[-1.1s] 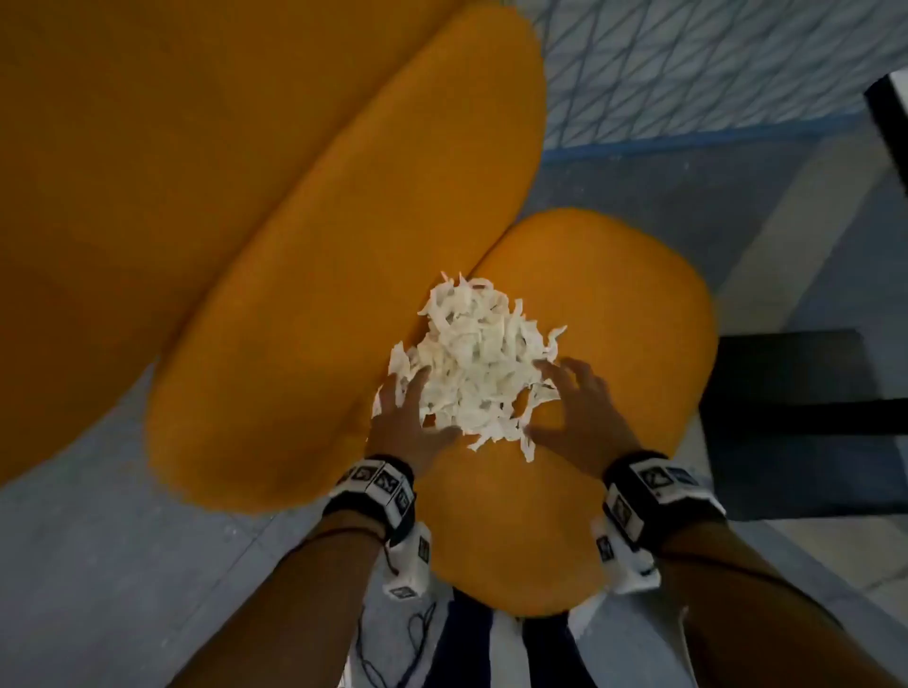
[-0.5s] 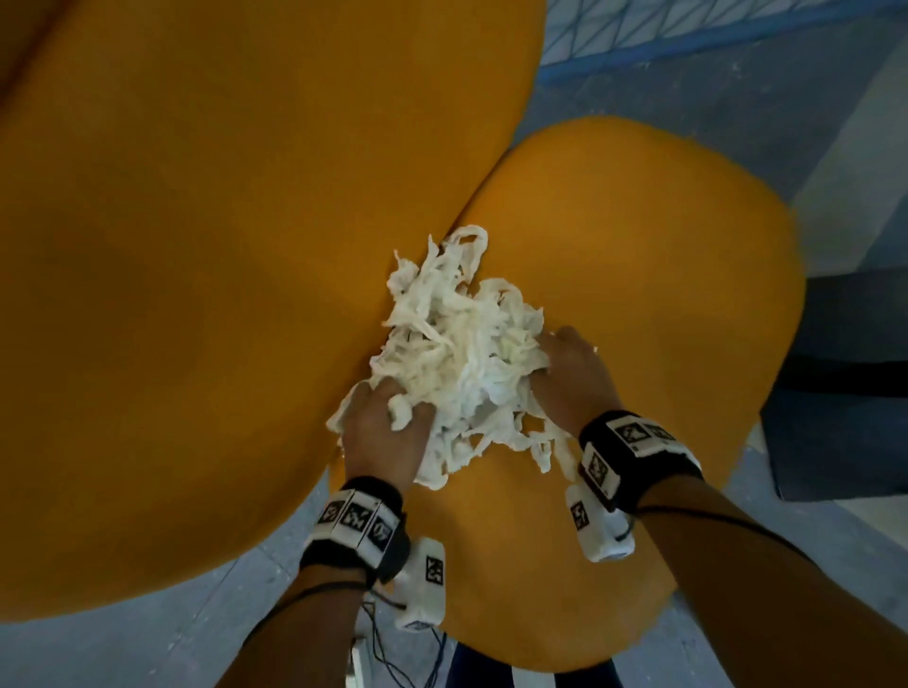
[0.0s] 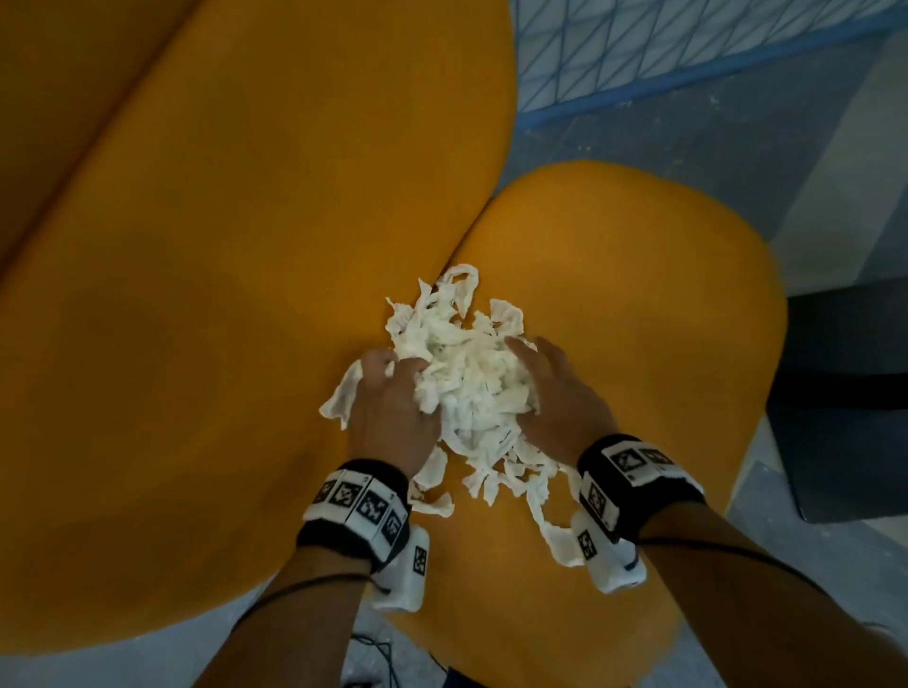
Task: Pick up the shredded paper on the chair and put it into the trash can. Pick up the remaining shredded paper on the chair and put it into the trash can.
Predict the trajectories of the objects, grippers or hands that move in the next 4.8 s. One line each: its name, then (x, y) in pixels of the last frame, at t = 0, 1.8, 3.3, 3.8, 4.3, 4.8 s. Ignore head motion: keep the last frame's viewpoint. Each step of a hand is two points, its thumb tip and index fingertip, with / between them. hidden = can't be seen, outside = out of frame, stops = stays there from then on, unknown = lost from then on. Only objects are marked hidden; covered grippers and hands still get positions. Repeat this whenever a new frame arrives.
bunch of white shredded paper: (471, 380) outside (801, 663) stops
bunch of white shredded paper: hidden (460, 388) (460, 388) (460, 388) (460, 388) (479, 380)
left hand: (434, 407)/(426, 366) outside unknown
right hand: (524, 410)/(510, 336) outside unknown

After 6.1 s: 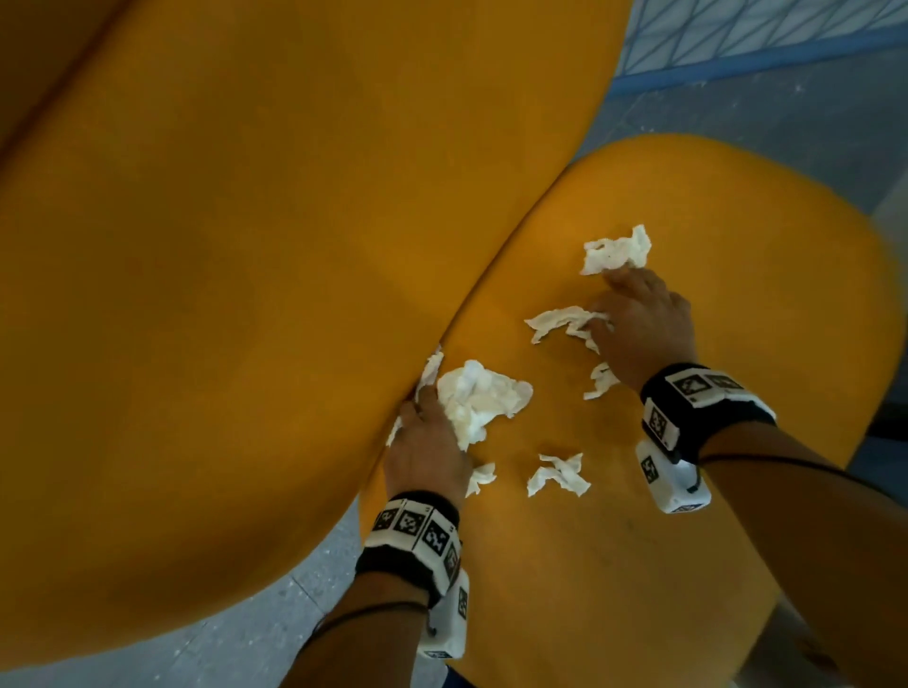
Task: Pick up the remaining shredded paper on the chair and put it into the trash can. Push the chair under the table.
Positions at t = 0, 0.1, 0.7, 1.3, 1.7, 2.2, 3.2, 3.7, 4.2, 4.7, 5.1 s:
bunch of white shredded paper: (478, 397) (478, 396) (505, 398) (559, 448) (596, 402) (559, 444) outside outside stops
left hand: (478, 458)/(424, 385) (466, 449)/(431, 401) (482, 437)/(479, 419) (551, 503)/(535, 452) (562, 430)/(632, 363) (561, 465)/(554, 474) outside outside unknown
right hand: (597, 322)/(594, 314) (595, 320)/(592, 312) (622, 284)/(616, 267) (639, 395)/(651, 384) (628, 421)/(622, 394) (665, 399)/(674, 390) outside outside unknown

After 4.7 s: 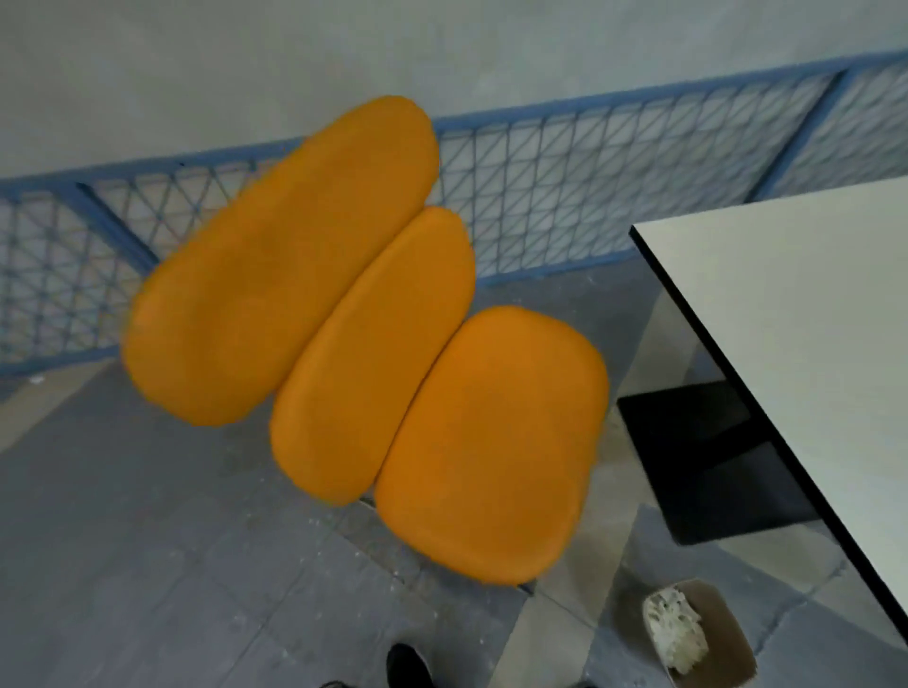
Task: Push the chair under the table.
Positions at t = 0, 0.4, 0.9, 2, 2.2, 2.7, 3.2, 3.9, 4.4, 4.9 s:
orange padded chair: (383, 355) (383, 355) (383, 355) (383, 355) (383, 355) (434, 358) (445, 371) (589, 392) (676, 407) (684, 434)

